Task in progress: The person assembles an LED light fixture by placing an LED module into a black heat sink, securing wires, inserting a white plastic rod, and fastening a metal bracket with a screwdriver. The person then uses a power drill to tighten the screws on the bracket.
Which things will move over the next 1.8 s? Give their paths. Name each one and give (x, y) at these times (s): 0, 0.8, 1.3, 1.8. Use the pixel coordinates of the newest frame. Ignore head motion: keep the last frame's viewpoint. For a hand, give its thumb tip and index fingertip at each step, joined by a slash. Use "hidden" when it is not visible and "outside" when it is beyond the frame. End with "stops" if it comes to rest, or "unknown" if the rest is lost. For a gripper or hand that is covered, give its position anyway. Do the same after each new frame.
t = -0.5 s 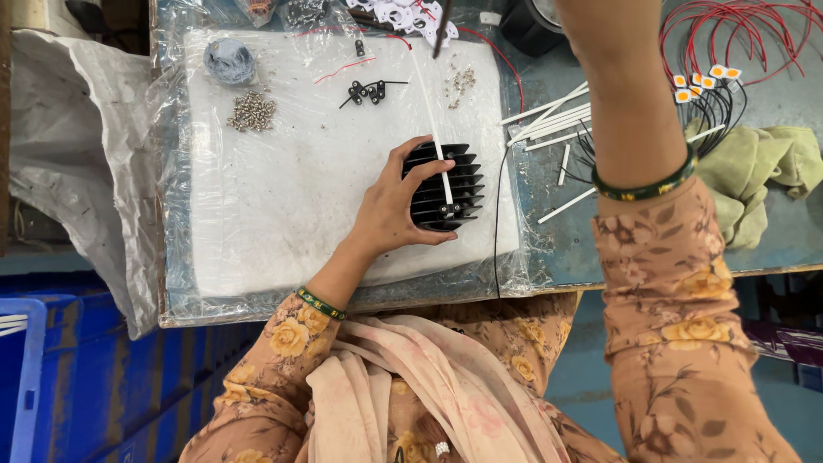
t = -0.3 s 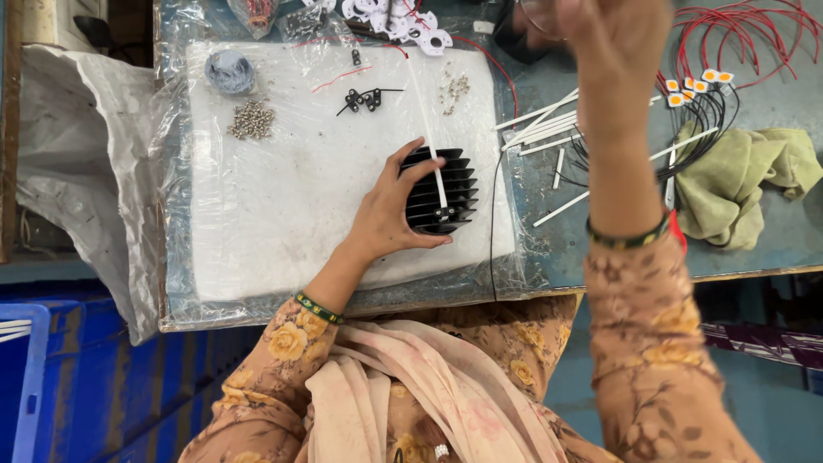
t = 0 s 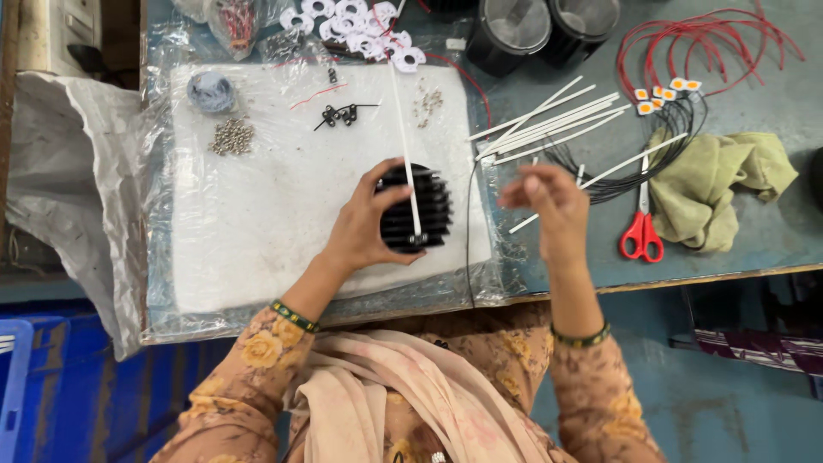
black finned heat sink LED housing: (413, 208) (470, 246) (442, 262) (406, 238)
left hand: (423, 254)/(410, 183) (408, 209)/(494, 226) (386, 233)/(451, 261) (391, 301)/(405, 234)
right hand: (530, 178)/(522, 169) (534, 266)/(536, 240) (477, 276)/(477, 238) (433, 220)/(423, 197)

